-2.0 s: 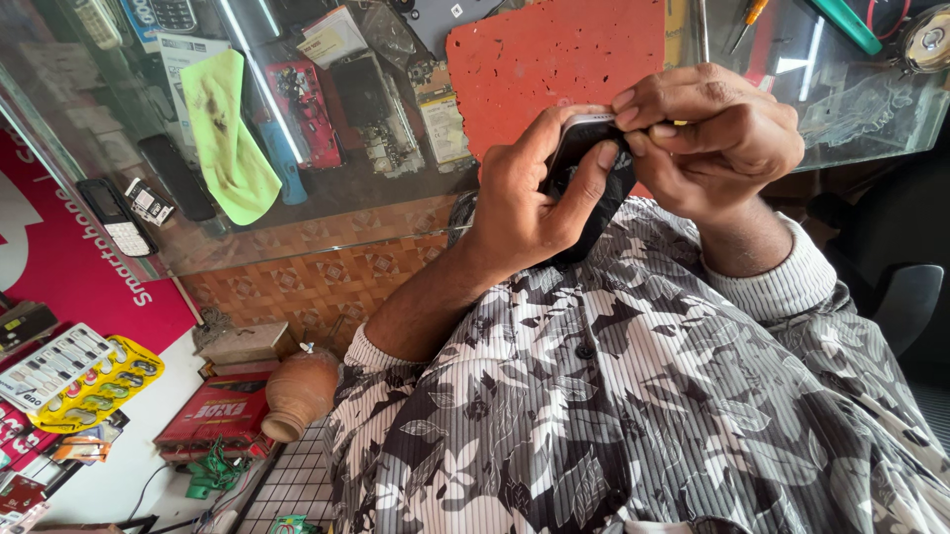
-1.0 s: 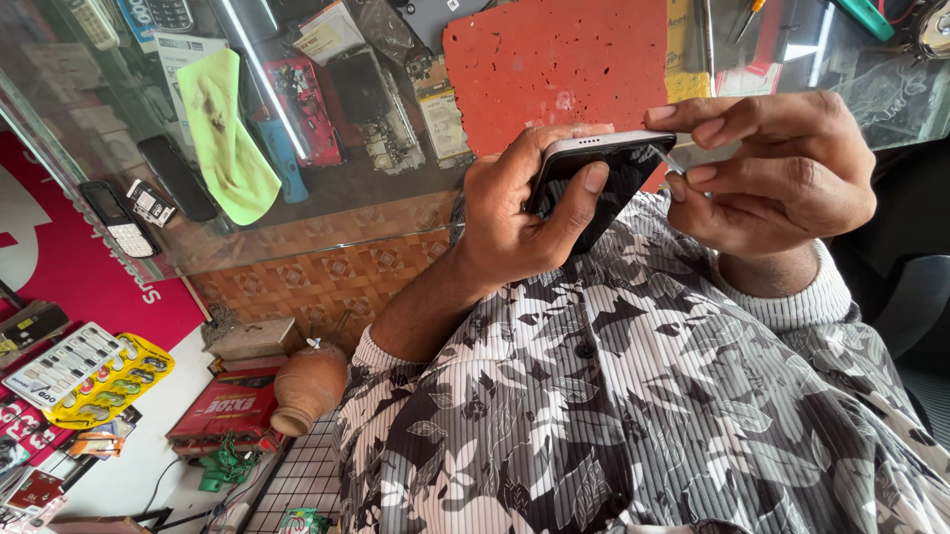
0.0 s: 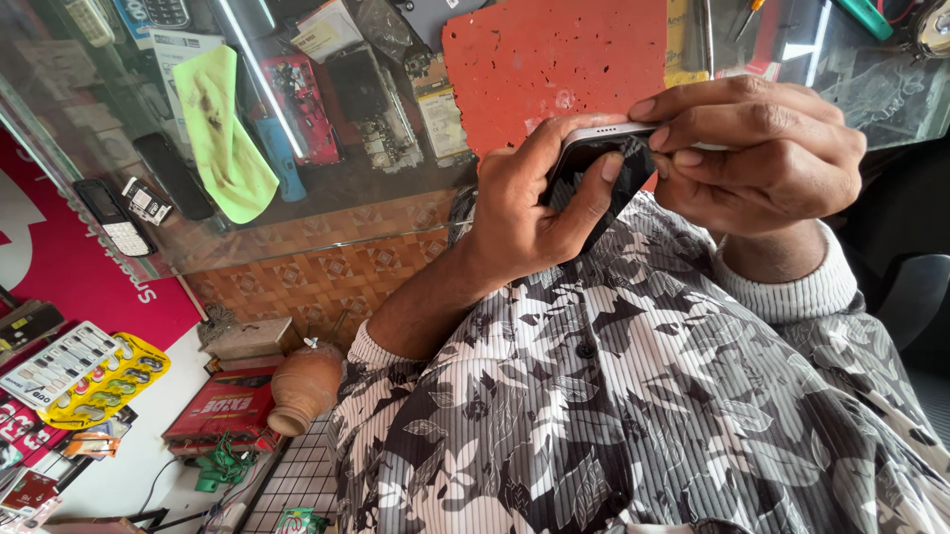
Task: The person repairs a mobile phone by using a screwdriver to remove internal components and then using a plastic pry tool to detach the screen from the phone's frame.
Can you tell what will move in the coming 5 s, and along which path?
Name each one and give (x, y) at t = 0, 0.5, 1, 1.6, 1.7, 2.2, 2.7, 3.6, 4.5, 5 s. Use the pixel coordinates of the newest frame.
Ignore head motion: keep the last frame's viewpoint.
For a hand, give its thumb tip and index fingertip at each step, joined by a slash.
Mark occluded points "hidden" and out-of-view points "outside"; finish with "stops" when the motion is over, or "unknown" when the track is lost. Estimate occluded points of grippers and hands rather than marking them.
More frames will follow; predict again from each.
black-screen smartphone with silver frame: (609, 184) (606, 174) (516, 149) (531, 141) (531, 141) (531, 147) (570, 156) (595, 174) (593, 167) (601, 165)
green toothbrush: (861, 13) (861, 13) (861, 13) (861, 13) outside outside (672, 213) (663, 221) (687, 204) (672, 205)
small thin metal pick: (650, 150) (632, 142) hidden hidden hidden hidden hidden hidden hidden hidden
left hand: (615, 163)/(616, 120) (623, 161)/(617, 118) (519, 67)/(527, 48) (534, 57)/(538, 32) (532, 58)/(537, 33) (534, 66)/(538, 41) (579, 142)/(579, 103) (593, 196)/(598, 144) (596, 192)/(593, 142) (590, 188)/(602, 141)
right hand: (645, 150)/(691, 148) (639, 143)/(679, 147) (764, 32)/(756, 40) outside (832, 6)/outside outside (659, 153)/(701, 168) (671, 186)/(721, 181) (678, 170)/(724, 164) (677, 177)/(727, 182)

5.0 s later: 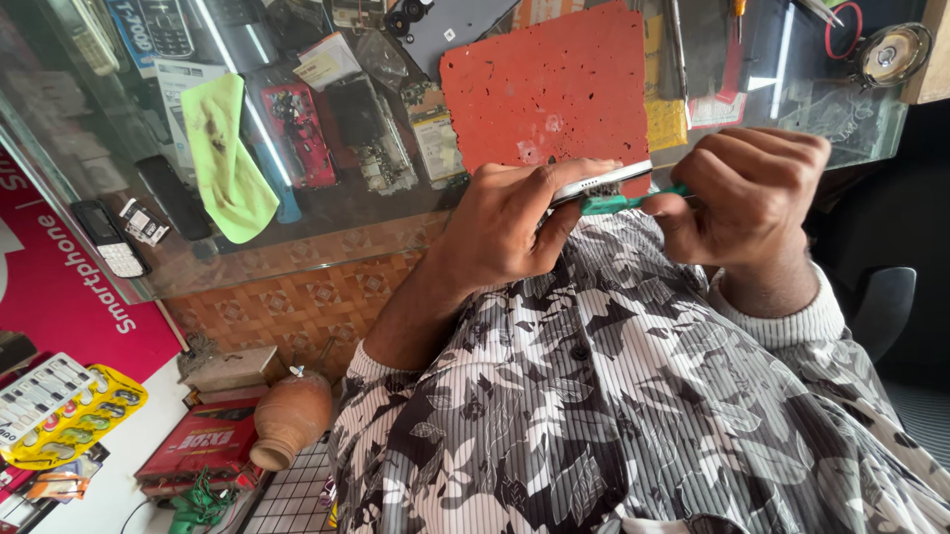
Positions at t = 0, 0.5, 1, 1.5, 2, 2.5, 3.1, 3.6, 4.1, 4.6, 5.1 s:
black-screen smartphone with silver frame: (594, 187) (592, 183) (591, 177) (589, 182) (581, 256) (733, 524) (600, 133) (617, 110) (631, 242) (584, 124) (590, 114)
green toothbrush: (665, 193) (668, 194) (699, 180) (692, 185) (849, 74) (784, 80) (761, 119) (766, 97) outside (781, 15) (781, 15)
left hand: (583, 208)/(594, 166) (595, 207)/(598, 157) (589, 201)/(596, 156) (594, 197)/(602, 156) (560, 279)/(570, 238) (653, 469)/(722, 462) (613, 110)/(605, 57) (621, 125)/(624, 68) (622, 228)/(640, 196) (545, 77)/(549, 54) (486, 71)/(560, 22)
right hand: (662, 197)/(706, 204) (662, 195)/(713, 204) (675, 186)/(715, 190) (674, 181)/(717, 193) (834, 64)/(848, 111) (774, 57)/(772, 59) (653, 132)/(746, 125) (665, 105)/(753, 105) (793, 42)/(813, 11) (643, 131)/(579, 84) (744, 102)/(625, 114)

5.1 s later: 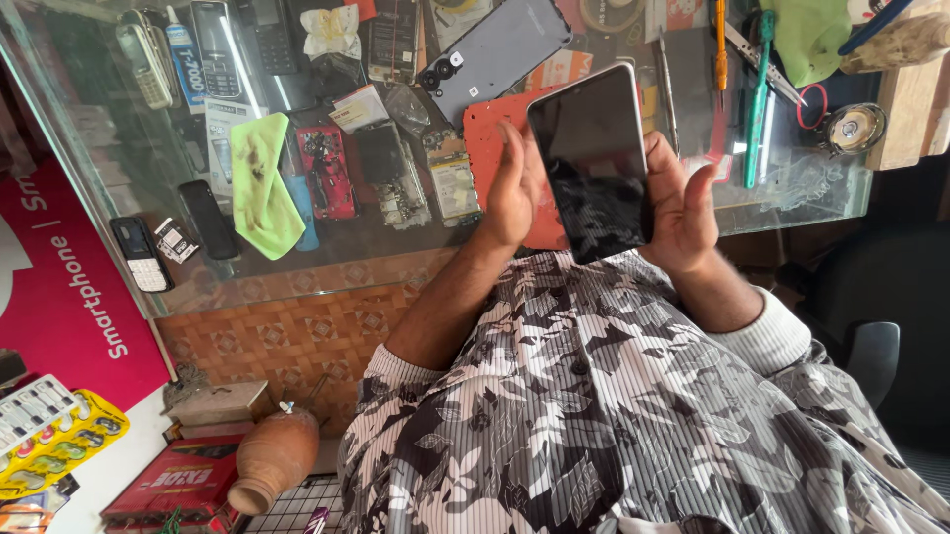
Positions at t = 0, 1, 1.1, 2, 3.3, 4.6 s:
left hand: (501, 121)/(567, 85) (524, 145)/(608, 153) (513, 143)/(604, 138) (507, 141)/(592, 137) (515, 131)/(612, 148) (511, 133)/(602, 132)
right hand: (723, 161)/(622, 165) (621, 195)/(613, 143) (637, 213)/(625, 173) (647, 218)/(643, 177) (627, 239)/(623, 202) (633, 227)/(619, 190)

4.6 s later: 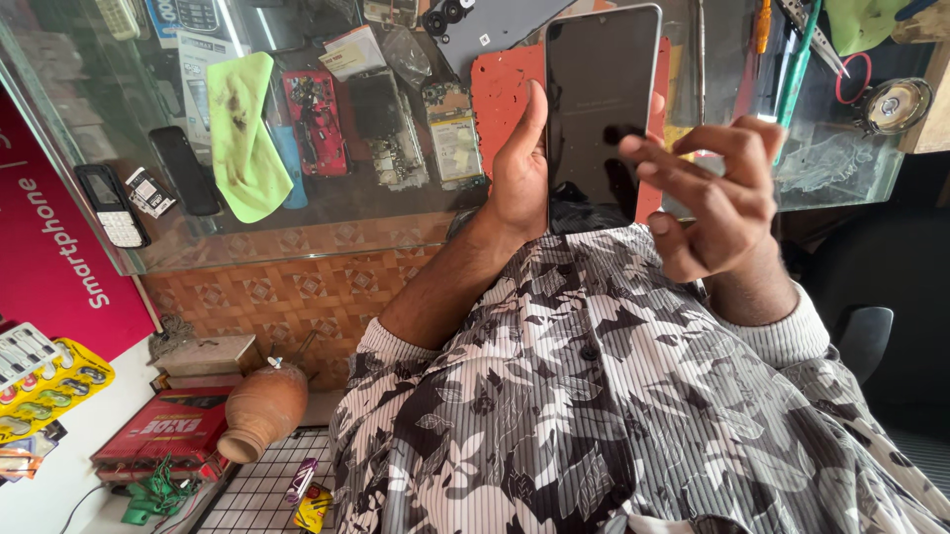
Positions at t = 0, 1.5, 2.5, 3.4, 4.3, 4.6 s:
black-screen smartphone with silver frame: (600, 119) outside outside (563, 91) (587, 103) (595, 96)
left hand: (528, 85)/(631, 88) outside outside (497, 59)/(600, 31) (523, 79)/(617, 57) (531, 74)/(611, 60)
right hand: (659, 199)/(647, 156) (562, 139)/(568, 146) (575, 130)/(584, 138) (618, 121)/(641, 48) (624, 125)/(640, 61) (611, 136)/(615, 89)

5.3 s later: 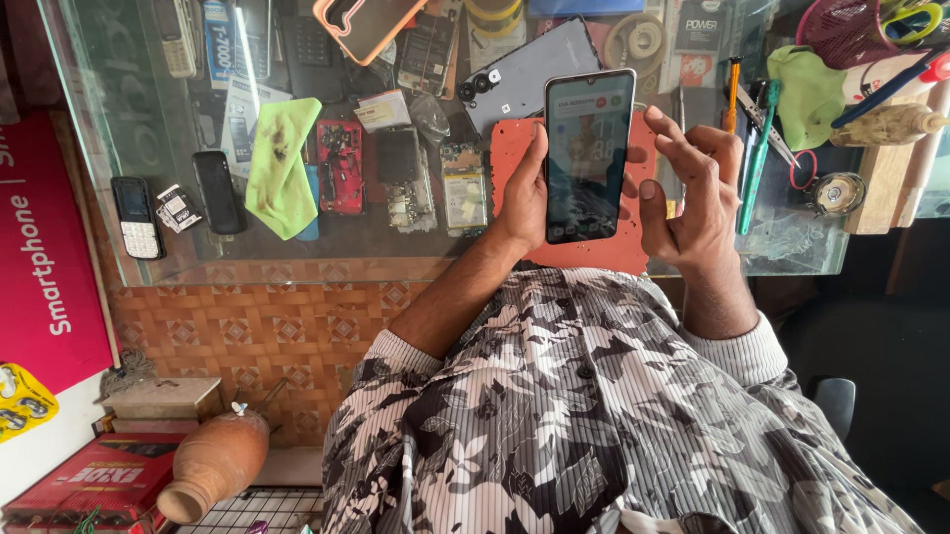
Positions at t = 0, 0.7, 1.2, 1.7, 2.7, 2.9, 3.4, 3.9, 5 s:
black-screen smartphone with silver frame: (586, 156) (594, 159) (581, 151) (553, 122) (508, 31) hidden hidden hidden hidden
grey-backed phone with dual camera: (530, 77) (530, 77) (530, 77) (530, 77) (530, 77) (530, 77) (529, 72) (524, 74) (535, 180)
long slim metal tool: (681, 107) (681, 107) (681, 107) (681, 107) (681, 107) (681, 107) (689, 131) (678, 129) (677, 147)
left hand: (534, 125)/(620, 116) (539, 134)/(612, 141) (530, 127)/(606, 123) (488, 102)/(583, 93) (438, 7)/outside (479, 13)/outside (510, 109)/(477, 37) (496, 94)/(485, 94) (493, 168)/(524, 109)
right hand: (652, 171)/(662, 137) (624, 188)/(628, 142) (627, 170)/(639, 128) (604, 215)/(587, 193) (630, 218)/(616, 211) (665, 172)/(671, 164) (680, 156)/(691, 148) (681, 155)/(694, 153) (614, 181)/(618, 185)

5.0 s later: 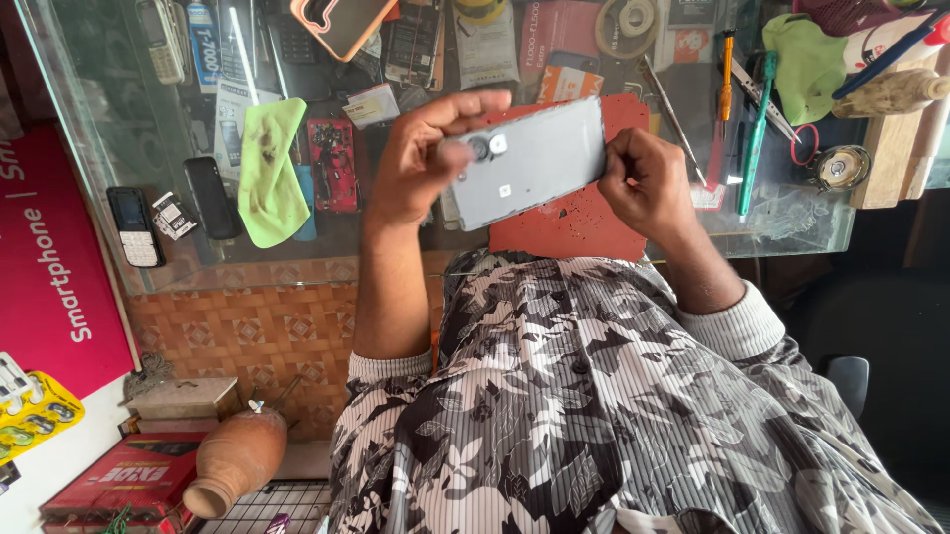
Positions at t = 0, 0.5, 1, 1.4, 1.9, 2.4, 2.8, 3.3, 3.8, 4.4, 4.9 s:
grey-backed phone with dual camera: (525, 163) (471, 123) (484, 150) (521, 161) (520, 146) (475, 125) (506, 180) (497, 169) (518, 170) (583, 110) (605, 109)
left hand: (478, 154)/(509, 89) (530, 145)/(542, 109) (550, 157)/(560, 108) (570, 162)/(584, 126) (569, 156)/(583, 130) (541, 145)/(554, 99) (563, 158)/(573, 114) (553, 149)/(561, 101) (568, 154)/(576, 111) (558, 149)/(533, 115) (571, 142)/(559, 121)
right hand: (612, 159)/(616, 163) (600, 176)/(603, 176) (572, 195)/(570, 196) (572, 191)/(583, 203) (577, 191)/(587, 202) (583, 189)/(582, 206) (567, 186)/(563, 205) (578, 188)/(566, 192) (579, 190)/(575, 206) (683, 273)/(679, 263) (592, 179)/(604, 186)

